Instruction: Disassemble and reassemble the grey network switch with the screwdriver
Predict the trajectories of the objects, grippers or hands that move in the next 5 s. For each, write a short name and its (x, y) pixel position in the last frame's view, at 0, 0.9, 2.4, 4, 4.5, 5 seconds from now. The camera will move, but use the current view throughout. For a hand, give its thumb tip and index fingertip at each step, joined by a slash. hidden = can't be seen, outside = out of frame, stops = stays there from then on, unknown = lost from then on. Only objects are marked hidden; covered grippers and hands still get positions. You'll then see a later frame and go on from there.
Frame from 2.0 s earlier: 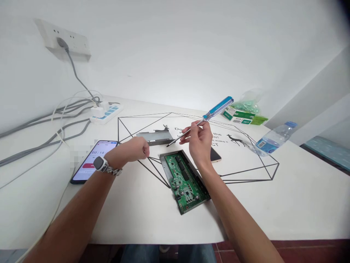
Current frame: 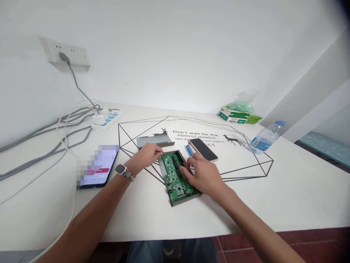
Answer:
green circuit board: (178, 178) (156, 162) (159, 149) (156, 146) (160, 147) (154, 145)
left hand: (162, 153)/(164, 156) (153, 129)/(144, 141) (146, 133)/(149, 138) (141, 127)/(143, 136) (142, 126)/(145, 136) (138, 125)/(141, 135)
right hand: (183, 166)/(188, 169) (167, 156)/(173, 156) (176, 173)/(170, 163) (177, 167)/(172, 160) (175, 166)/(172, 161) (175, 166)/(170, 160)

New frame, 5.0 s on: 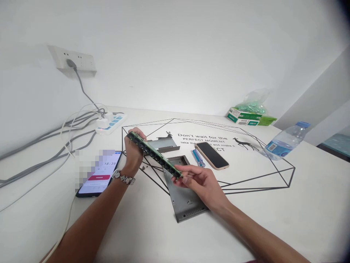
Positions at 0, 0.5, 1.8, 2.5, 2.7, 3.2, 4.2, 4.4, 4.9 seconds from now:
green circuit board: (155, 156) (156, 156) (163, 147) (176, 157) (175, 159) (174, 150) (178, 153) (177, 154) (173, 153)
left hand: (140, 129)/(144, 140) (142, 129)/(144, 139) (140, 122)/(146, 137) (160, 129)/(161, 123) (162, 130)/(163, 122) (160, 131)/(158, 125) (180, 145)/(183, 136) (182, 145)/(182, 137) (159, 133)/(178, 137)
right hand: (181, 176)/(175, 168) (178, 179)/(174, 169) (181, 169)/(179, 172) (182, 167)/(182, 168) (181, 170)/(181, 171) (188, 171)/(188, 150) (177, 186)/(182, 164) (177, 185)/(180, 165) (185, 165)/(184, 166)

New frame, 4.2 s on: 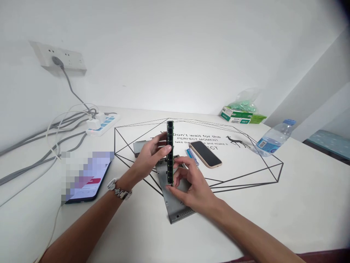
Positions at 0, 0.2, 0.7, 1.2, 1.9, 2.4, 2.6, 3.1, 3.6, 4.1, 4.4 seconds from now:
green circuit board: (170, 153) (168, 154) (165, 153) (170, 142) (172, 158) (176, 143) (179, 146) (181, 159) (178, 154) (183, 153) (176, 153)
left hand: (171, 144)/(175, 136) (173, 145)/(174, 137) (150, 133)/(170, 137) (141, 126)/(166, 136) (164, 154)/(167, 152) (166, 147)/(165, 141) (173, 152)/(166, 145) (181, 158)/(173, 157) (175, 149)/(167, 149) (166, 145)/(169, 145) (169, 149)/(165, 134)
right hand: (169, 186)/(174, 164) (169, 186)/(172, 165) (177, 165)/(177, 165) (190, 153)/(191, 147) (192, 157)/(193, 151) (182, 166)/(193, 138) (186, 156)/(186, 156) (181, 158)/(174, 155) (185, 155)/(183, 156) (196, 153)/(191, 152) (190, 155)/(189, 152)

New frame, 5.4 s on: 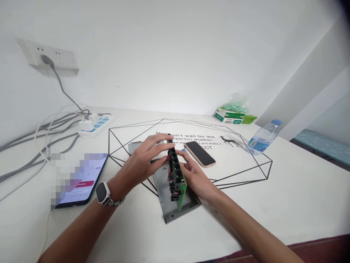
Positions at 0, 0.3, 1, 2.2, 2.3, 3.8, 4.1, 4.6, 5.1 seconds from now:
green circuit board: (177, 175) (173, 153) (172, 153) (180, 165) (180, 165) (167, 157) (174, 160) (176, 175) (170, 149)
left hand: (167, 156)/(177, 148) (163, 148)/(166, 143) (168, 152)/(163, 151) (183, 163)/(174, 159) (180, 162)/(172, 161) (167, 152)/(165, 141) (172, 154)/(172, 142) (166, 155)/(174, 148) (172, 154)/(170, 151)
right hand: (174, 162)/(172, 152) (172, 169)/(168, 151) (177, 163)/(174, 169) (173, 161)/(179, 179) (174, 158)/(176, 172) (177, 161)/(177, 156) (177, 165)/(174, 149) (176, 162)/(172, 147) (176, 175)/(174, 146)

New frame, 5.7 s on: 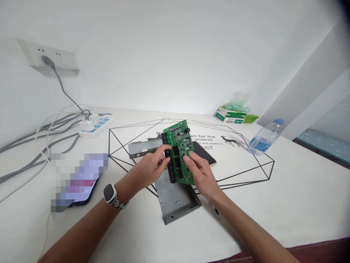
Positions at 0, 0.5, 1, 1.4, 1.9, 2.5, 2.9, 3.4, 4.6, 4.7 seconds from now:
green circuit board: (179, 152) (184, 157) (179, 152) (172, 152) (172, 150) (166, 152) (170, 162) stops
left hand: (169, 161)/(173, 148) (165, 157)/(169, 152) (164, 154)/(169, 149) (164, 153)/(168, 148) (158, 151)/(157, 148) (161, 154)/(163, 151) (174, 168)/(175, 159) (164, 159)/(167, 151) (165, 157)/(168, 153) (163, 156)/(167, 152)
right hand: (184, 155)/(189, 168) (197, 144)/(181, 149) (199, 141)/(189, 148) (180, 160)/(180, 145) (187, 154)/(188, 147) (182, 160)/(184, 141) (179, 162)/(176, 154) (182, 164)/(182, 153) (189, 169)/(191, 157) (191, 166)/(188, 159)

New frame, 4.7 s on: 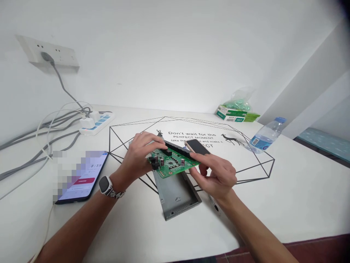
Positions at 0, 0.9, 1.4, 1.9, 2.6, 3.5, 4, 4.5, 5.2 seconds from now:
green circuit board: (173, 160) (176, 154) (175, 150) (166, 149) (171, 157) (181, 161) (174, 146) (175, 152) (167, 157)
left hand: (164, 153)/(168, 149) (160, 152)/(164, 147) (158, 149)/(160, 145) (160, 150)/(162, 146) (169, 157)/(172, 152) (162, 150)/(164, 148) (156, 146)/(161, 140) (166, 153)/(176, 137) (166, 157)/(167, 137)
right hand: (192, 164)/(189, 156) (193, 159)/(188, 158) (200, 154)/(199, 154) (193, 159)/(198, 145) (189, 159)/(181, 156) (192, 163)/(187, 149) (209, 157)/(207, 138) (187, 158)/(183, 147) (191, 158)/(188, 151)

